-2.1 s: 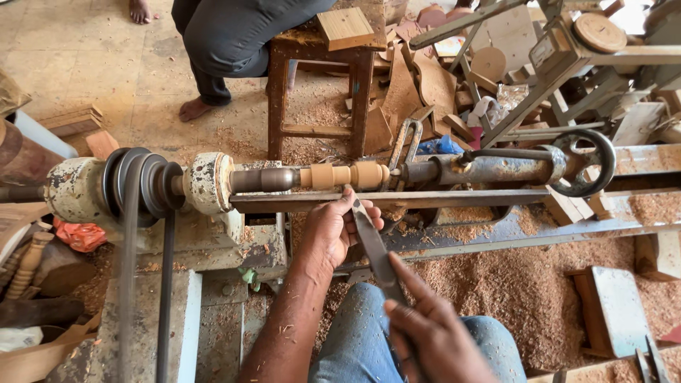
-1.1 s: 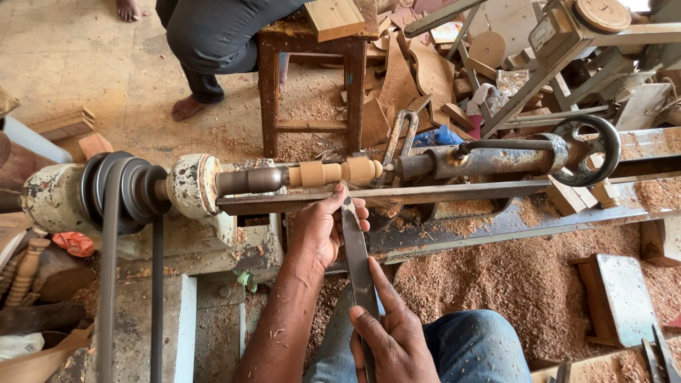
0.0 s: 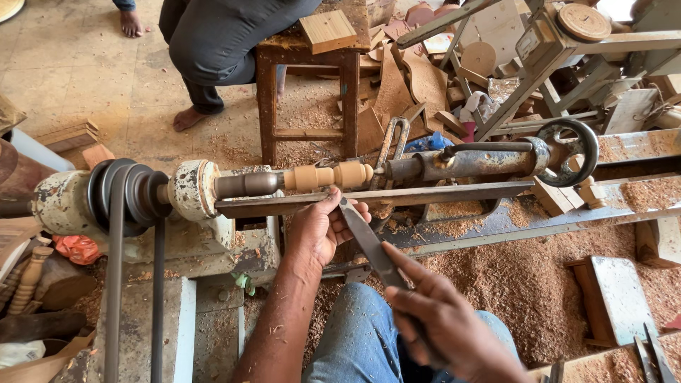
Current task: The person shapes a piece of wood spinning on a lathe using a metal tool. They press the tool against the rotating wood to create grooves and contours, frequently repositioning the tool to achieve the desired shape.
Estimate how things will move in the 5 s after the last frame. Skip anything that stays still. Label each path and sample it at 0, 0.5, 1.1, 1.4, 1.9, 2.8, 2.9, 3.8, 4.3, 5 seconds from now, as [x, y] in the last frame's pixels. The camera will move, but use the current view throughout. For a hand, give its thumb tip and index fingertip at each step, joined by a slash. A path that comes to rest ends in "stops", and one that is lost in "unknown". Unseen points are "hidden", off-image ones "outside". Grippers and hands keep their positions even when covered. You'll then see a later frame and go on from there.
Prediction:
wide pointed steel chisel: [385, 268] [364, 271] [365, 268] [360, 271] [356, 274] [376, 265] [370, 267] [368, 268] [371, 268] [347, 280]
left hand: [333, 189]/[351, 202] [328, 191]/[347, 201] [321, 189]/[341, 201] [325, 188]/[342, 200] [326, 189]/[342, 202] [322, 189]/[340, 198] [322, 188]/[341, 200] [320, 190]/[337, 201] [324, 190]/[339, 200] [329, 196]/[343, 208]
right hand: [395, 290]/[389, 248] [369, 305]/[371, 259] [369, 299]/[366, 251] [361, 298]/[366, 259] [356, 305]/[363, 262] [382, 287]/[379, 246] [373, 290]/[372, 249] [371, 291]/[372, 250] [378, 292]/[377, 250] [346, 317]/[360, 273]

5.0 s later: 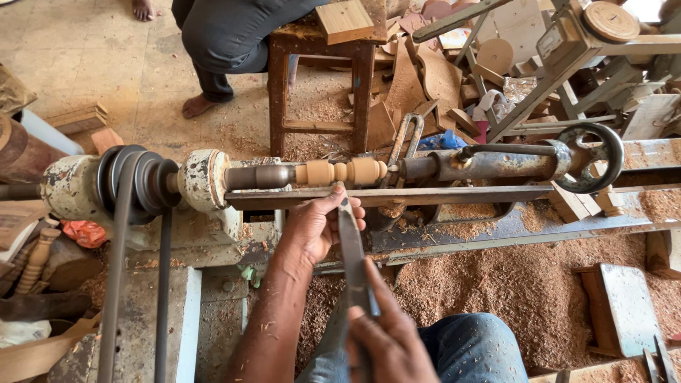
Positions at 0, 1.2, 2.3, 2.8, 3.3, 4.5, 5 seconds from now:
wide pointed steel chisel: [355, 274] [326, 268] [382, 304] [454, 342] [493, 306] hidden hidden
left hand: [340, 188]/[354, 202] [309, 176]/[325, 189] [310, 225]/[316, 210] [297, 180]/[309, 176] [227, 291]/[240, 270] outside/[420, 377] [334, 237]/[352, 248]
right hand: [354, 311]/[369, 267] [317, 290]/[335, 250] [394, 316]/[405, 275] [434, 317]/[442, 281] [486, 331]/[502, 296] outside [353, 330]/[352, 279]

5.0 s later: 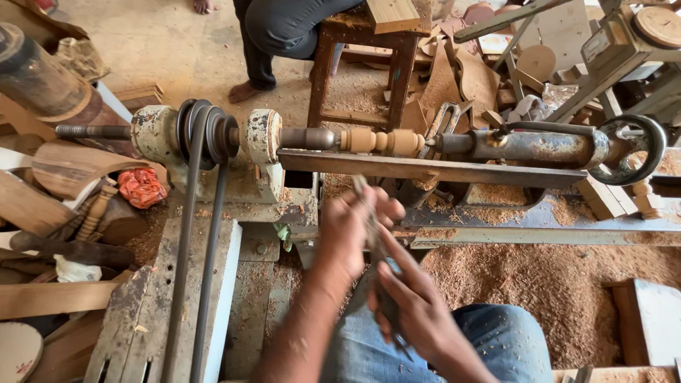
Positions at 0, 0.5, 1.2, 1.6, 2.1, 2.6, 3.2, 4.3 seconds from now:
narrow flat steel chisel: [378, 255] [361, 225] [360, 223] [360, 224] [398, 230] [419, 194] [417, 195] [402, 211]
left hand: [373, 192]/[388, 203] [356, 166]/[368, 176] [356, 162]/[367, 172] [353, 165]/[366, 175] [389, 180]/[399, 187] [388, 171]/[397, 181] [383, 169]/[392, 181] [383, 173]/[387, 186]
right hand: [386, 272]/[386, 232] [357, 222]/[365, 195] [356, 220]/[366, 195] [355, 220]/[363, 194] [399, 244]/[405, 212] [432, 205]/[420, 185] [426, 205]/[415, 180] [404, 223]/[409, 200]

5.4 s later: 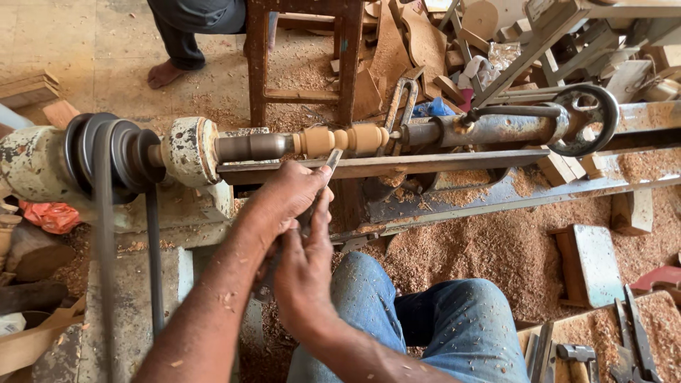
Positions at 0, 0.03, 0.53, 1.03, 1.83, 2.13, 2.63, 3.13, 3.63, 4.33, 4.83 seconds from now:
narrow flat steel chisel: [305, 216] [301, 217] [325, 228] [362, 231] [405, 202] [402, 205] [349, 230] [358, 235] [299, 217] [310, 211] [312, 224]
left hand: [328, 169]/[328, 198] [327, 168]/[327, 197] [340, 175]/[339, 201] [356, 174]/[357, 202] [370, 162]/[385, 183] [369, 164]/[384, 187] [345, 177]/[347, 200] [364, 180]/[351, 199] [339, 163]/[328, 203] [341, 161]/[327, 201] [343, 162]/[336, 206]
right hand: [285, 225]/[323, 191] [284, 224]/[323, 190] [315, 237]/[344, 200] [360, 236]/[369, 196] [414, 206]/[390, 177] [409, 213]/[387, 181] [345, 244]/[357, 200] [370, 229]/[337, 254] [309, 206]/[285, 225] [301, 208]/[286, 206] [322, 210]/[301, 236]

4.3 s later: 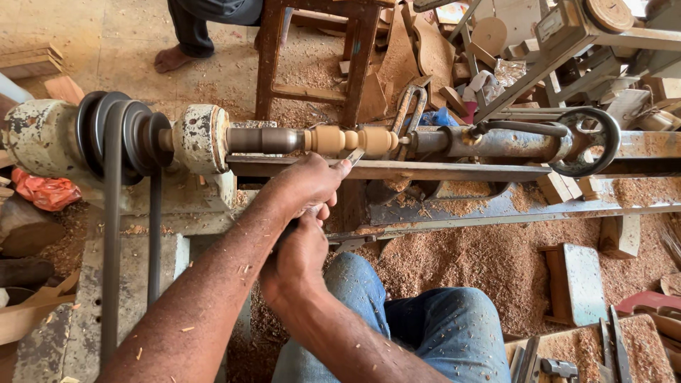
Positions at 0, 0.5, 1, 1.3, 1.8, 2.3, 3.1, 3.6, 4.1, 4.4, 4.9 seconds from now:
narrow flat steel chisel: [314, 210] [315, 223] [333, 226] [340, 226] [348, 224] [377, 224] [384, 204] [383, 203] [381, 198] [379, 203] [336, 217]
left hand: [348, 163]/[330, 202] [350, 164]/[339, 207] [350, 165]/[348, 209] [350, 164]/[353, 205] [347, 162]/[356, 200] [349, 168]/[367, 172] [348, 154]/[356, 157] [344, 151]/[353, 156] [340, 150]/[348, 153] [338, 152]/[347, 157] [310, 155]/[323, 162]
right hand: [305, 207]/[291, 203] [327, 210]/[304, 234] [341, 215]/[323, 239] [347, 216]/[331, 240] [357, 213]/[343, 241] [388, 242]/[373, 214] [394, 200]/[375, 173] [393, 201]/[373, 170] [391, 193]/[371, 166] [386, 201]/[369, 170] [337, 227]/[329, 186]

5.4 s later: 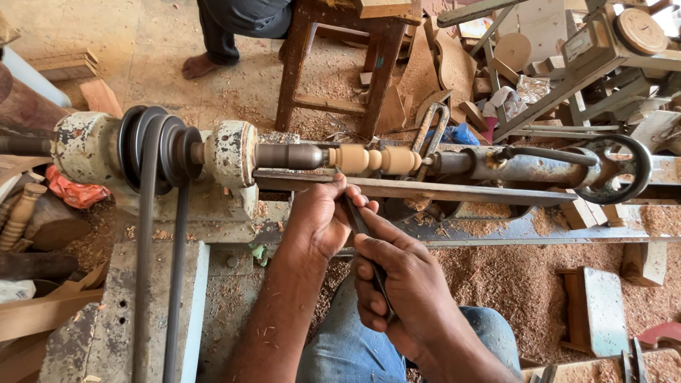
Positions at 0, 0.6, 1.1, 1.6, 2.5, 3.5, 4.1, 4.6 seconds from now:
narrow flat steel chisel: [363, 235] [416, 264] [430, 234] [457, 214] [458, 203] [457, 211] [451, 223] [435, 236]
left hand: [339, 174]/[346, 179] [400, 204]/[411, 210] [417, 191]/[423, 203] [424, 185]/[426, 203] [422, 180]/[426, 204] [423, 183]/[426, 207] [424, 185]/[422, 207] [422, 187]/[414, 207]
right hand: [362, 239]/[353, 197] [416, 295]/[417, 246] [442, 264]/[439, 227] [472, 235]/[459, 205] [476, 217]/[459, 191] [476, 228]/[462, 202] [466, 241]/[463, 210] [442, 260]/[443, 223]

